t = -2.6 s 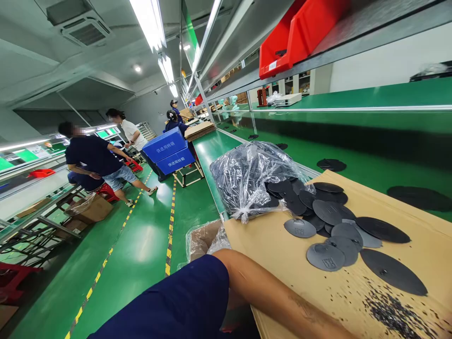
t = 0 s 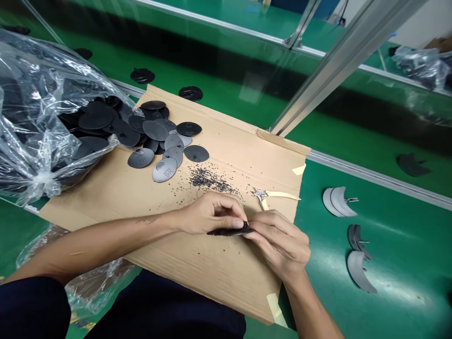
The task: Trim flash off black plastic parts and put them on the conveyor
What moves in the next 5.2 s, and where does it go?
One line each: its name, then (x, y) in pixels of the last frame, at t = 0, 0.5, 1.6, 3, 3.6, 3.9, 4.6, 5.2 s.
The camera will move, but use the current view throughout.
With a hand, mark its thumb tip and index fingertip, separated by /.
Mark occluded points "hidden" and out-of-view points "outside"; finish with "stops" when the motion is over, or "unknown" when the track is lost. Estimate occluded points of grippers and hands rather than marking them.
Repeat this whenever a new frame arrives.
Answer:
cream-handled flush cutters: (268, 198) (268, 198) (268, 198) (267, 205) (258, 216) (260, 217) (269, 207) (267, 207)
black oval plastic assembly: (232, 230) (228, 244) (227, 236) (222, 196) (219, 203) (220, 203) (230, 194) (226, 185)
left hand: (246, 226)/(244, 227) (241, 240)/(248, 238) (239, 231)/(243, 228) (226, 192)/(225, 186) (225, 198)/(226, 194) (226, 198)/(226, 195) (233, 188)/(229, 185) (225, 187)/(226, 170)
right hand: (247, 228)/(245, 228) (245, 236)/(243, 233) (244, 232)/(244, 229) (265, 212)/(260, 196) (255, 220)/(256, 204) (257, 219)/(258, 206) (264, 204)/(271, 193) (261, 209)/(274, 191)

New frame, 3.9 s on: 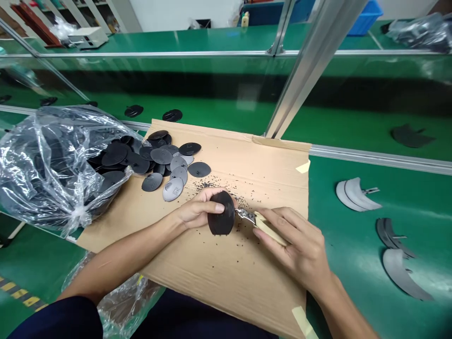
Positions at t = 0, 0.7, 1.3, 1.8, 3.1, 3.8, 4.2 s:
cream-handled flush cutters: (258, 221) (266, 210) (263, 210) (255, 219) (271, 204) stops
black oval plastic assembly: (221, 213) (227, 203) (223, 195) (225, 204) (224, 194) (251, 218) (245, 220)
left hand: (225, 208)/(228, 204) (232, 197)/(229, 195) (225, 197)/(224, 181) (226, 198)/(229, 196) (222, 192)/(226, 185) (232, 211)/(246, 213) (244, 219)/(248, 221)
right hand: (259, 224)/(257, 211) (266, 209)/(270, 196) (264, 213)/(270, 194) (253, 221)/(259, 201) (268, 203)/(275, 193) (256, 227)/(249, 225) (256, 231)/(250, 231)

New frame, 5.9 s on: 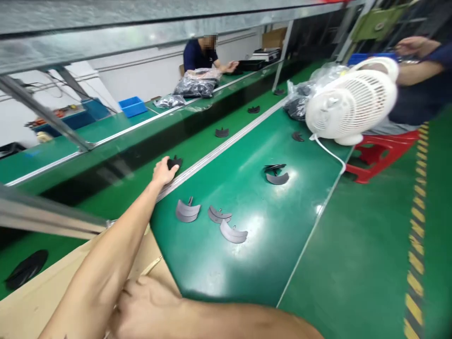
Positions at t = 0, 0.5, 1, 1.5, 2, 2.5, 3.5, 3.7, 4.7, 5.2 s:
black curved plastic part with stem: (174, 164) (166, 178) outside outside outside outside outside outside hidden hidden
left hand: (176, 166)/(170, 159) (168, 178)/(165, 171) outside outside outside outside outside outside outside outside
right hand: (118, 323)/(125, 317) (117, 336)/(119, 337) outside/(97, 319) outside/(91, 334) outside/(89, 338) outside outside outside outside outside

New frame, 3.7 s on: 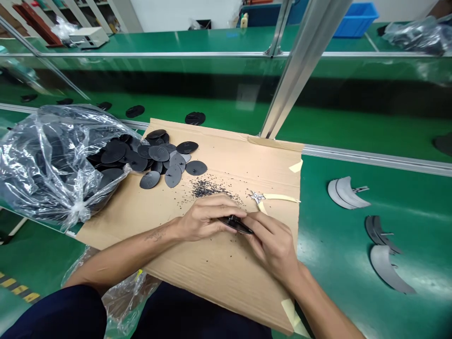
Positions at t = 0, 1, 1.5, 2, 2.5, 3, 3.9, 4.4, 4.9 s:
cream-handled flush cutters: (266, 201) (266, 201) (266, 201) (264, 202) (274, 208) (258, 217) (261, 212) (262, 208) (252, 222)
black curved plastic part with stem: (235, 223) (225, 236) (225, 236) (227, 210) (227, 207) (226, 208) (226, 214) (227, 198) (218, 210)
black oval plastic plate: (237, 227) (232, 237) (230, 239) (233, 214) (231, 212) (229, 211) (229, 215) (236, 202) (222, 212)
left hand: (237, 227)/(252, 214) (234, 230)/(240, 229) (235, 231)/(236, 231) (236, 217)/(242, 206) (233, 213)/(240, 205) (233, 213)/(240, 205) (234, 217)/(246, 200) (227, 198)/(229, 180) (213, 207)/(217, 196)
right hand: (245, 225)/(237, 221) (237, 232)/(235, 221) (239, 234)/(237, 235) (255, 211)/(263, 191) (263, 206)/(264, 199) (252, 218)/(252, 205) (256, 209)/(256, 198) (256, 208)/(256, 195) (244, 221)/(246, 208)

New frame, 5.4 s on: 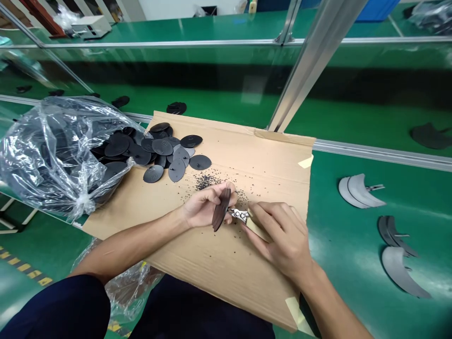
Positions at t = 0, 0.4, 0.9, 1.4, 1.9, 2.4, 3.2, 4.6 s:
cream-handled flush cutters: (250, 221) (250, 222) (264, 210) (275, 202) (281, 198) stops
black curved plastic part with stem: (221, 209) (223, 211) (231, 213) (229, 191) (244, 216) (241, 216) (243, 117) (207, 109)
black oval plastic plate: (224, 210) (226, 212) (234, 215) (236, 191) (246, 217) (244, 217) (242, 121) (207, 111)
left hand: (220, 203)/(225, 193) (220, 205)/(225, 195) (227, 210)/(235, 201) (223, 185)/(225, 174) (242, 210)/(250, 205) (240, 205)/(242, 205) (256, 110)/(252, 115) (199, 159)/(201, 162)
right hand: (246, 218)/(247, 206) (249, 217)/(249, 212) (264, 204)/(265, 196) (271, 199)/(275, 190) (251, 215)/(251, 212) (264, 212)/(254, 203) (262, 212)/(264, 203) unknown

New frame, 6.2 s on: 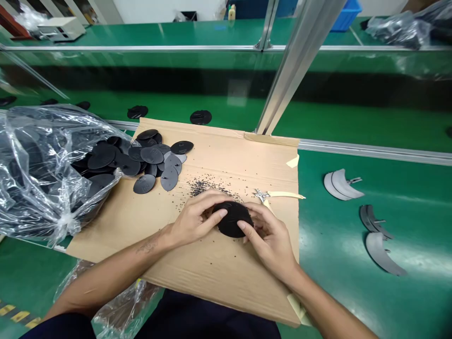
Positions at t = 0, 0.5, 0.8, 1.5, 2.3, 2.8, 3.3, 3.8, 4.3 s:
cream-handled flush cutters: (270, 199) (270, 199) (270, 199) (270, 199) (270, 199) (274, 195) (252, 215) stops
black curved plastic part with stem: (244, 219) (228, 222) (230, 227) (229, 222) (219, 209) (218, 206) (218, 207) (220, 209) (219, 211)
black oval plastic plate: (232, 219) (230, 227) (232, 231) (230, 226) (221, 213) (219, 209) (219, 210) (221, 212) (221, 214)
left hand: (225, 211)/(234, 201) (232, 229)/(240, 208) (231, 230)/(243, 216) (220, 239)/(242, 218) (226, 214)/(228, 204) (223, 209)/(228, 201) (226, 213)/(231, 200) (227, 215)/(233, 202) (228, 219)/(234, 206)
right hand: (241, 220)/(239, 204) (239, 228)/(232, 223) (241, 231)/(231, 225) (239, 229)/(232, 225) (251, 212)/(248, 191) (271, 201)/(267, 192) (249, 221)/(246, 202) (245, 221)/(243, 203) (249, 214)/(246, 204)

